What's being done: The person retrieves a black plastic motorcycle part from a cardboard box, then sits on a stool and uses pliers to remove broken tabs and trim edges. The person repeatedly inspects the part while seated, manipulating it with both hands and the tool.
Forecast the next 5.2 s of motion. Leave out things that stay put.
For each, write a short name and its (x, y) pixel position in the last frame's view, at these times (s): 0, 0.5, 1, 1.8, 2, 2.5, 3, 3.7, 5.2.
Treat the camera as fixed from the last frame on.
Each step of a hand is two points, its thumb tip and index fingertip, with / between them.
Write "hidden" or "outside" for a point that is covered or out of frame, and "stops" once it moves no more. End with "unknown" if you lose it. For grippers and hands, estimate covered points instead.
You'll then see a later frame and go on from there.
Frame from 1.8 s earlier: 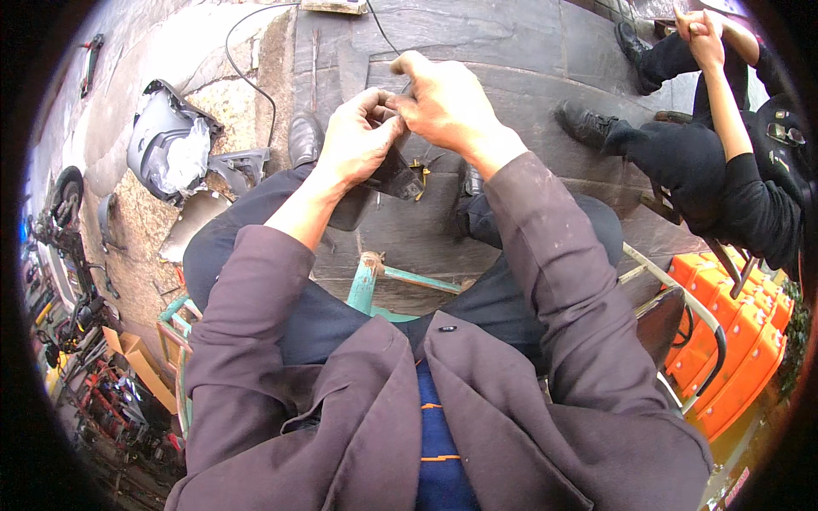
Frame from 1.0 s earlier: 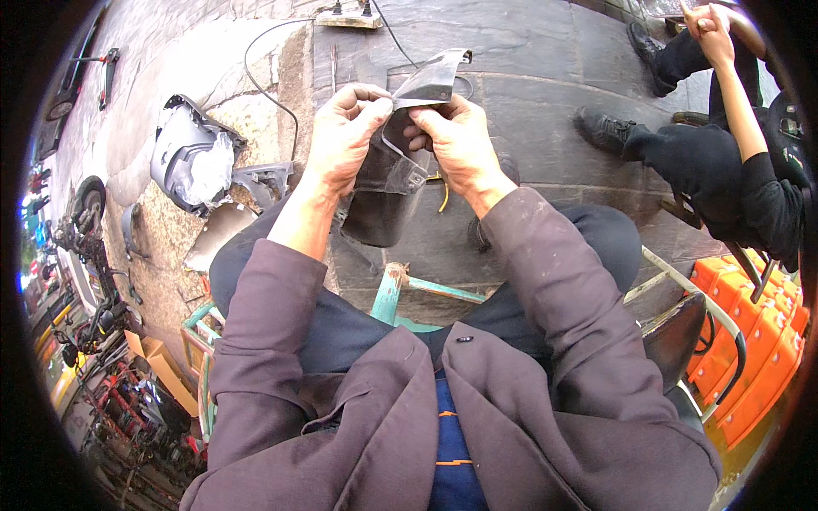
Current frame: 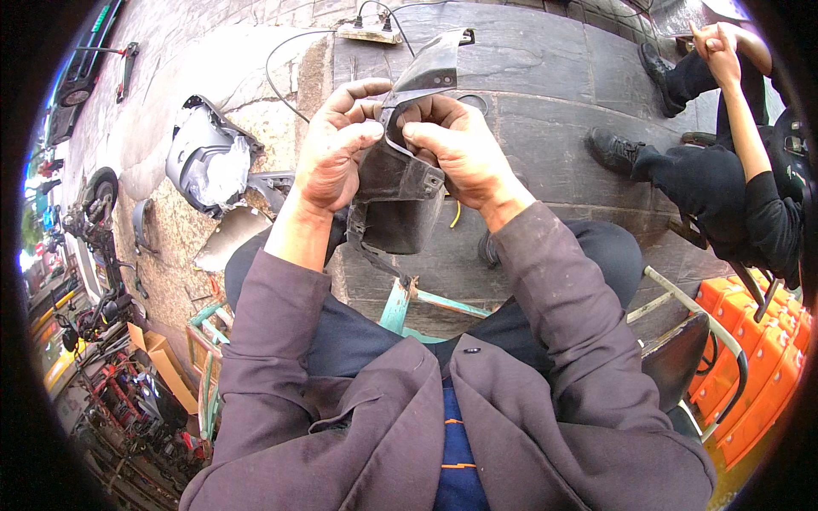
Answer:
black plastic motorcycle panel: (404, 153) (405, 152) (405, 157) (422, 153) (424, 160) (422, 164) (420, 168) stops
left hand: (382, 128)/(387, 84) (391, 132)/(384, 82) (395, 139)/(391, 87) (401, 135)/(399, 131) (402, 146)/(401, 140) (404, 136)/(398, 133) (399, 130)/(393, 125) (398, 127)/(391, 123) (405, 137)/(397, 124)
right hand: (408, 131)/(402, 123) (409, 128)/(398, 119) (412, 128)/(400, 115) (419, 138)/(410, 136) (419, 137)/(411, 134) (416, 136)/(409, 138) (415, 135)/(406, 138) (412, 136)/(407, 140) (415, 128)/(412, 125)

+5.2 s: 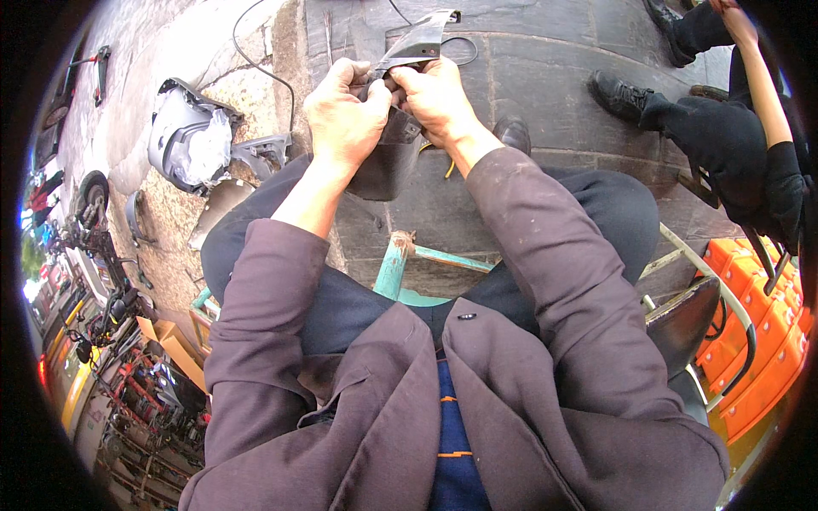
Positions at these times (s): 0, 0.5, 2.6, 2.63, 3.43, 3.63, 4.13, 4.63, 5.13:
black plastic motorcycle panel: (395, 118) (393, 129) (374, 87) (373, 89) (308, 74) (271, 53) (246, 54) (222, 59) (237, 72)
yellow and black needle-nose pliers: (445, 156) (445, 156) (445, 156) (445, 156) (454, 152) (468, 155) (464, 155) (469, 159) outside
left hand: (380, 83)/(369, 71) (379, 85)/(376, 75) (356, 63)/(353, 37) (354, 62)/(350, 35) (229, 68)/(220, 49) (189, 71)/(184, 51) (176, 77)/(170, 56) (164, 86)/(158, 66) (177, 61)/(168, 42)
right hand: (391, 72)/(387, 69) (390, 78)/(383, 80) (371, 57)/(363, 46) (371, 53)/(363, 44) (450, 136)/(463, 138) (451, 158)/(464, 152) (461, 158)/(467, 149) (456, 165)/(468, 159) (468, 9)/(474, 22)

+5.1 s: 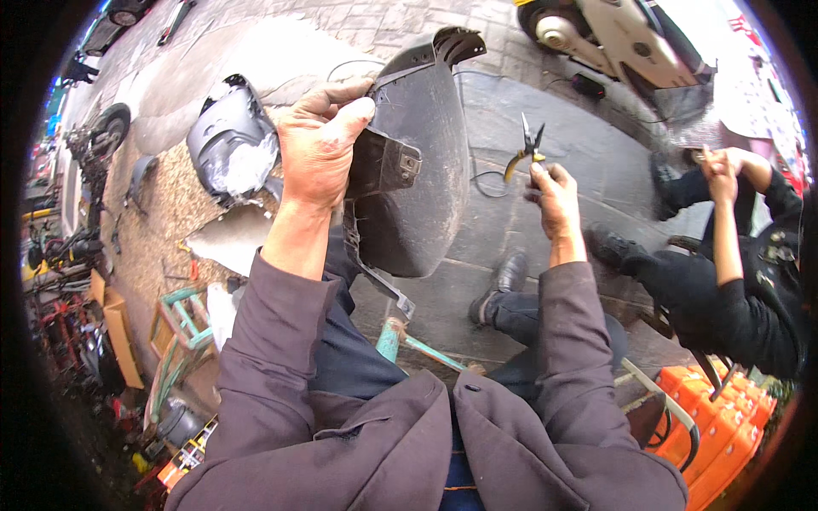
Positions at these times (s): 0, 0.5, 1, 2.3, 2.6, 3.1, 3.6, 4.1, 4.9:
black plastic motorcycle panel: (412, 156) (450, 173) (436, 187) (448, 190) (450, 194) (447, 189) (454, 199) (457, 200) (456, 193)
yellow and black needle-nose pliers: (530, 151) (558, 158) (524, 171) (484, 166) (491, 167) (481, 166) (479, 169) (489, 166) (494, 186)
left hand: (369, 107)/(366, 82) (390, 111)/(399, 90) (368, 99)/(387, 80) (397, 109)/(405, 90) (398, 112)/(411, 93) (397, 109)/(408, 90) (406, 116)/(418, 95) (407, 121)/(420, 101) (415, 131)/(426, 103)
right hand: (534, 166)/(532, 175) (547, 213)/(546, 179) (570, 228)/(526, 209) (500, 204)/(494, 196) (505, 204)/(499, 194) (495, 203)/(488, 197) (494, 207)/(490, 195) (502, 199)/(497, 191) (532, 193)/(507, 213)

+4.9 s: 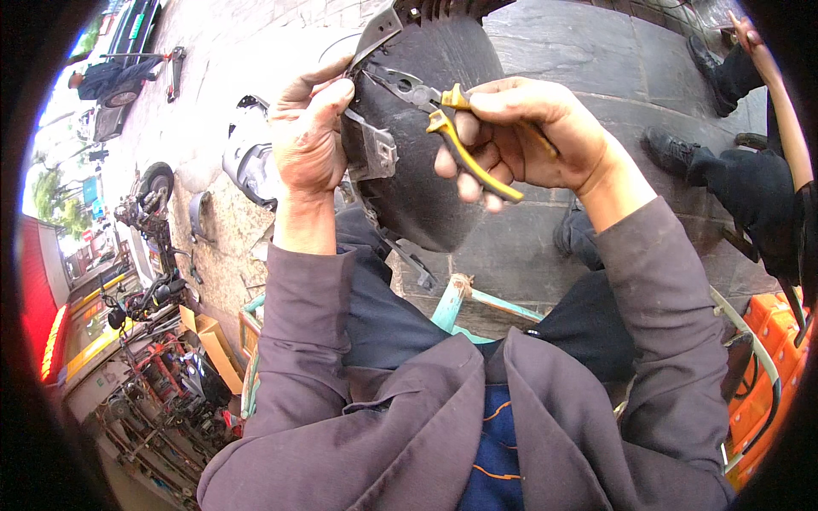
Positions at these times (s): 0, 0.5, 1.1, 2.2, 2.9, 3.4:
black plastic motorcycle panel: (419, 133) (426, 137) (438, 146) (432, 126) (442, 134) (434, 131)
yellow and black needle-nose pliers: (445, 110) (444, 83) (443, 79) (445, 105) (438, 96) (433, 122)
right hand: (478, 100)/(458, 136) (472, 110)/(462, 82) (470, 105)/(466, 87) (469, 147)/(484, 141) (457, 129)/(461, 104) (456, 120)/(432, 141)

